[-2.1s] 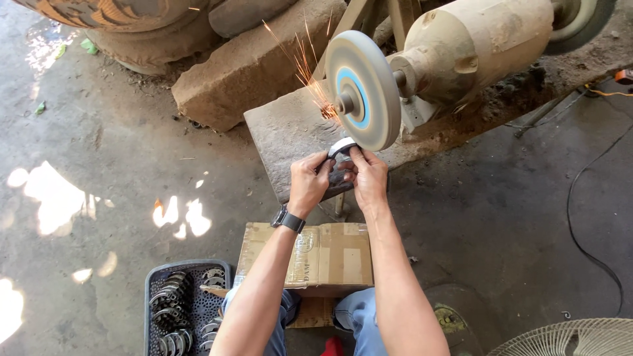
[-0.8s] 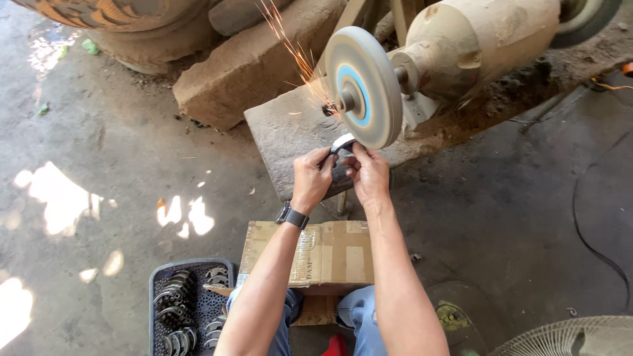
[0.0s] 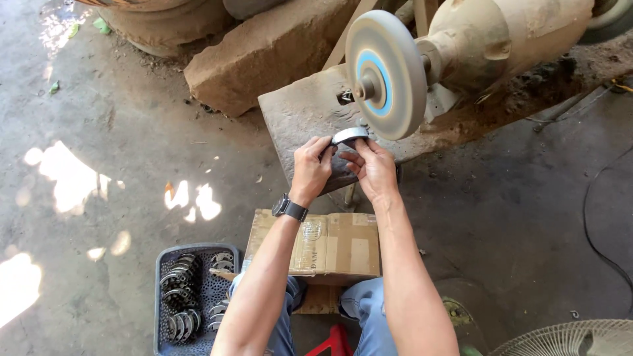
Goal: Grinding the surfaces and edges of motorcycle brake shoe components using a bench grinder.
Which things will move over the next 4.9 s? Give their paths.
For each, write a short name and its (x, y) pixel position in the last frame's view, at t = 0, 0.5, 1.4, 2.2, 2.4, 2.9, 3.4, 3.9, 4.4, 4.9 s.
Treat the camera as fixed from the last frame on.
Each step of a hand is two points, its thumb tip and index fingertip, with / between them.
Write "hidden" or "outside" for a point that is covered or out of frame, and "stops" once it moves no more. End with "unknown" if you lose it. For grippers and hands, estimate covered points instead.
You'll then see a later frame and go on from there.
curved metal brake shoe: (349, 134) (376, 145) (376, 147) (374, 141) (381, 145) (379, 146) (377, 136) (388, 140) (383, 144) (373, 137)
left hand: (332, 147)/(333, 138) (369, 153)/(365, 154) (369, 152)/(366, 151) (362, 153)/(361, 146) (374, 149)/(372, 144) (373, 148)/(373, 144) (363, 150)/(363, 143) (380, 148)/(382, 148) (379, 151)/(381, 152) (356, 148)/(355, 139)
right hand: (362, 139)/(354, 135) (398, 140)/(392, 134) (395, 140)/(389, 136) (388, 143)/(382, 139) (401, 138)/(395, 134) (399, 137)/(394, 133) (388, 139)/(382, 134) (406, 133)/(399, 130) (404, 133)/(399, 131) (382, 141)/(376, 137)

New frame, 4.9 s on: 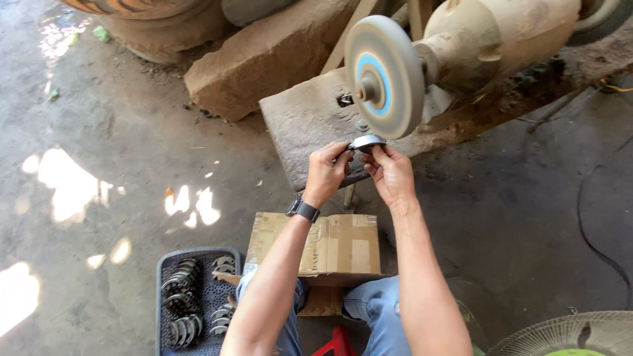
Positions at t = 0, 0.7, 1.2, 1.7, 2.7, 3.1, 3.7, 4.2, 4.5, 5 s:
curved metal brake shoe: (367, 141) (361, 141) (351, 143) (350, 139) (347, 142) (343, 140) (347, 137) (345, 135) (344, 141) (341, 138)
left hand: (350, 153)/(350, 144) (355, 147)/(354, 139) (340, 156)/(340, 147) (340, 151)/(339, 143) (341, 153)/(339, 144) (329, 156)/(328, 148) (335, 154)/(334, 147) (331, 153)/(332, 145) (332, 156)/(331, 149) (327, 152)/(326, 143)
right hand: (376, 146)/(370, 141) (379, 144)/(372, 141) (365, 147)/(359, 143) (366, 145)/(360, 140) (364, 141)/(359, 137) (353, 144)/(346, 140) (358, 139)/(352, 134) (356, 139)/(350, 135) (354, 144)/(349, 138) (353, 144)/(345, 138)

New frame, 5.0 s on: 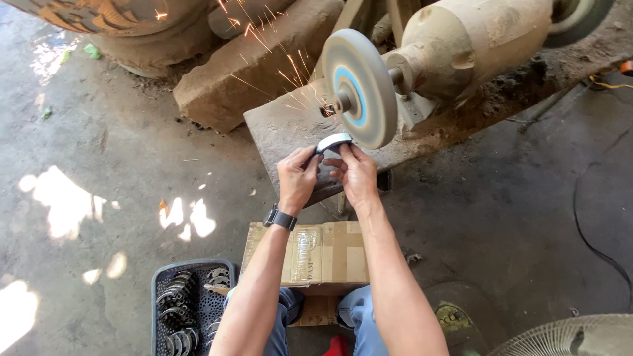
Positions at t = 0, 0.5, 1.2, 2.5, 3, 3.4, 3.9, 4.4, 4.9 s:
curved metal brake shoe: (333, 140) (345, 151) (370, 151) (374, 152) (362, 144) (365, 152) (361, 149) (349, 144) (374, 147)
left hand: (320, 155)/(318, 146) (335, 161)/(332, 158) (364, 154)/(361, 155) (369, 153)/(369, 154) (356, 165)/(358, 168) (360, 161)/(356, 162) (356, 160)/(354, 159) (332, 159)/(332, 152) (358, 144)/(359, 150)
right hand: (345, 146)/(339, 140) (360, 152)/(355, 148) (392, 143)/(386, 138) (394, 142)/(388, 139) (376, 142)/(371, 139) (383, 142)/(377, 138) (380, 139)/(375, 138) (358, 148)/(351, 144) (385, 149)/(375, 148)

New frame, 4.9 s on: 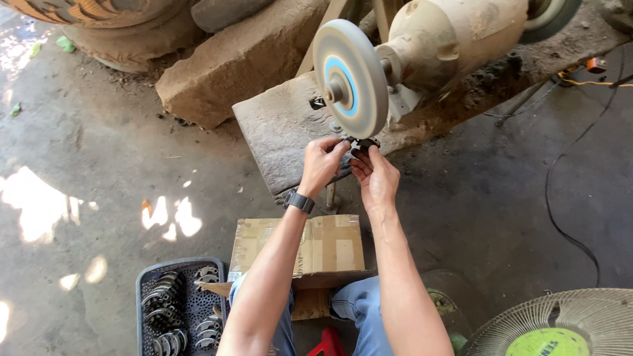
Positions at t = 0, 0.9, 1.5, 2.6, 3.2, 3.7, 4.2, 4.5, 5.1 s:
curved metal brake shoe: (362, 144) (345, 143) (347, 142) (203, 240) (194, 286) (175, 281) (165, 279) hidden hidden
dark curved piece: hidden hidden hidden (217, 232) (188, 241) (191, 234) (217, 225) (260, 214) hidden
left hand: (347, 142)/(348, 148) (327, 156)/(329, 145) (333, 152)/(335, 142) (211, 269)/(208, 251) (202, 297)/(196, 292) (188, 284)/(182, 286) (166, 278)/(172, 283) (155, 248)/(163, 242) (377, 264)/(376, 251)
right hand: (373, 147)/(363, 146) (356, 145)/(350, 142) (361, 141)/(355, 136) (210, 235)/(206, 237) (186, 249)/(180, 246) (192, 240)/(187, 236) (217, 232)/(213, 227) (265, 213)/(258, 212) (423, 253)/(422, 254)

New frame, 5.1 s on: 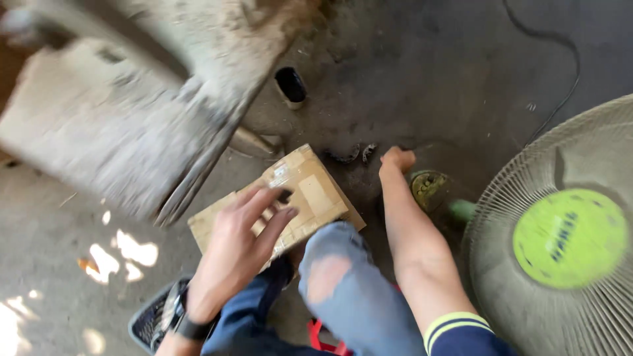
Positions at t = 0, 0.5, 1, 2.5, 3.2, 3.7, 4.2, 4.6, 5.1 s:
curved metal brake shoe: hidden hidden hidden hidden hidden (357, 125) (275, 103) (229, 118) (225, 108)
left hand: (293, 214)/(289, 195) (302, 188)/(299, 170) (261, 202)/(254, 182) (271, 291)/(265, 271) (289, 226)/(281, 206) (293, 239)/(284, 214) (240, 177)/(218, 153) (220, 147)/(211, 136) (208, 140)/(199, 138)
right hand: (396, 147)/(395, 148) (367, 137)/(374, 140) (380, 36)/(357, 40) (365, 125)/(367, 116) (365, 144)/(372, 141) (351, 129)/(361, 129) (283, 108)/(277, 88) (245, 122)/(238, 108) (253, 96)/(246, 93)

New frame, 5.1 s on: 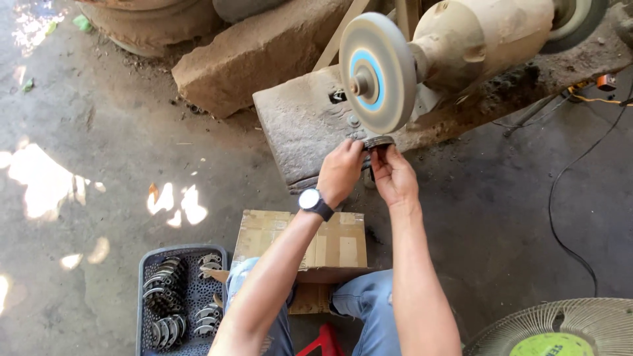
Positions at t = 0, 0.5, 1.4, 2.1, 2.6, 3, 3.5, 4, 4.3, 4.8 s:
curved metal brake shoe: (378, 142) (369, 135) (364, 133) (364, 136) (362, 134) (368, 135) (367, 131) (369, 138) (358, 133) (362, 133)
left hand: (362, 154)/(360, 149) (359, 137)/(356, 132) (357, 134)/(356, 129) (356, 138)/(354, 131) (343, 140)/(344, 134) (361, 141)/(359, 134) (359, 138)/(357, 131) (359, 143)/(356, 137) (349, 144)/(347, 138) (355, 145)/(353, 139)
right hand: (393, 145)/(387, 141) (385, 139)/(377, 135) (385, 136)/(374, 132) (384, 135)/(374, 131) (375, 139)/(367, 136) (390, 136)/(380, 133) (388, 136)/(377, 133) (387, 137)/(380, 132) (376, 135)/(369, 129) (382, 133)/(375, 130)

